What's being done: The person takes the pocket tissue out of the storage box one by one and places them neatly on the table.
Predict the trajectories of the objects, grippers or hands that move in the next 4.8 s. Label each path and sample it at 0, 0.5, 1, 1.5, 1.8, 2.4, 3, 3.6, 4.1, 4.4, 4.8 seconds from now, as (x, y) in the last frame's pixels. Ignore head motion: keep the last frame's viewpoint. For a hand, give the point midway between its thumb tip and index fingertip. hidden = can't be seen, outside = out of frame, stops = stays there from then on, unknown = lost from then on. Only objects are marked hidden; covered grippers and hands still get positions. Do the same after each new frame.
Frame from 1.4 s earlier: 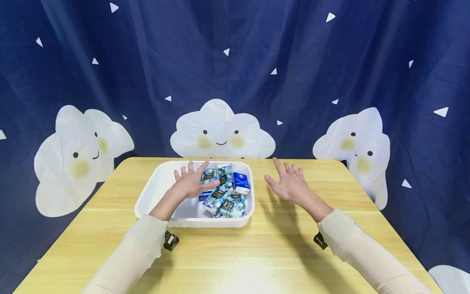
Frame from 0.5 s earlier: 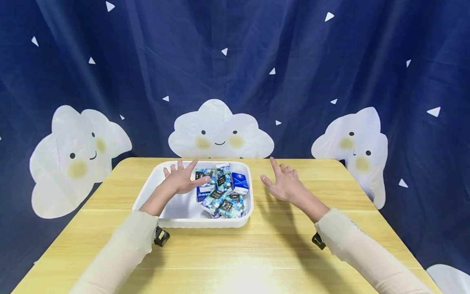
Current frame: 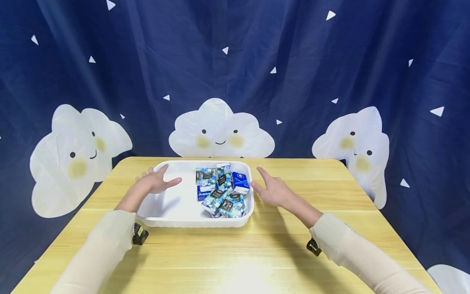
left hand: (171, 172) (148, 177) stops
right hand: (255, 174) (248, 180) (249, 183) (248, 183) (248, 183) (249, 183) (237, 189) (224, 206) (224, 209) (225, 208) (229, 196)

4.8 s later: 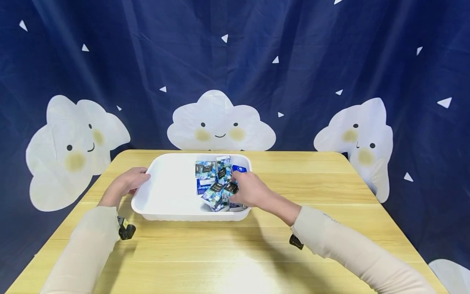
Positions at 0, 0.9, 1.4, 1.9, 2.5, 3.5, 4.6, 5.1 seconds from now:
blue floral tissue pack: (231, 190) (271, 167) (275, 180) (274, 183) (272, 185) (276, 175) (279, 182) (279, 182)
right hand: (229, 191) (273, 168) (275, 182) (275, 185) (271, 188) (277, 179) (288, 177) (282, 177)

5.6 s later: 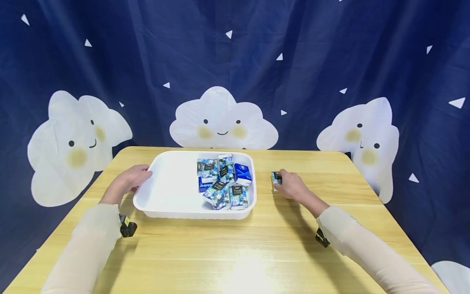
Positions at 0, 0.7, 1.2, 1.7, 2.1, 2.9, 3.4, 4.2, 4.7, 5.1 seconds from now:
blue floral tissue pack: (278, 180) (271, 175) stops
right hand: (276, 181) (271, 176) (270, 173) (270, 173) (271, 170) (243, 161) (223, 169) (212, 190) (216, 192) (223, 193)

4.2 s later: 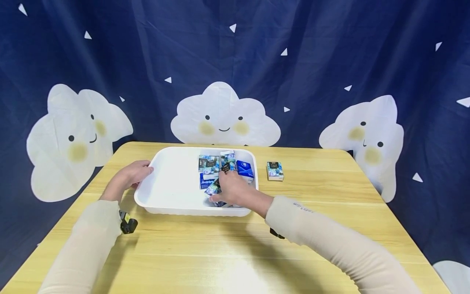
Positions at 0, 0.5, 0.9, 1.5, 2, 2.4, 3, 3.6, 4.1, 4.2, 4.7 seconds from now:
blue floral tissue pack: (214, 189) (216, 190) (224, 189) (229, 191) (227, 187) (226, 188) (225, 187) (231, 167) (248, 150) (250, 149) (275, 146)
right hand: (214, 188) (218, 190) (225, 191) (229, 191) (223, 186) (223, 189) (224, 187) (229, 168) (246, 151) (249, 149) (275, 145)

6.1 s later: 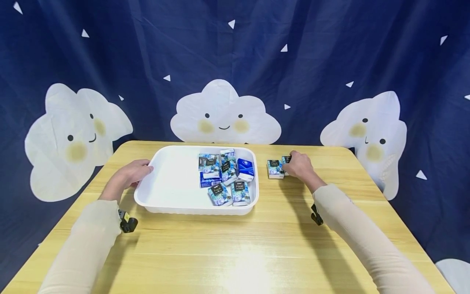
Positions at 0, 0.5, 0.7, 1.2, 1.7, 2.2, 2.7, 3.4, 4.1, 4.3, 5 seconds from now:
right hand: (288, 160) (287, 163) (287, 163) (287, 164) (288, 162) (287, 155) (265, 151) (232, 169) (218, 184) (215, 187) (211, 197)

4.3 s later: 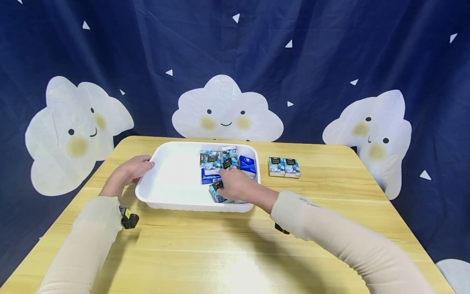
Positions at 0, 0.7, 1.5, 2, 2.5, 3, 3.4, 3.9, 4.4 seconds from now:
blue floral tissue pack: (217, 192) (216, 190) (215, 190) (216, 186) (226, 175) (244, 154) (271, 144) (301, 146) (312, 160)
right hand: (216, 184) (212, 194) (212, 190) (215, 186) (224, 176) (243, 155) (271, 145) (302, 146) (314, 160)

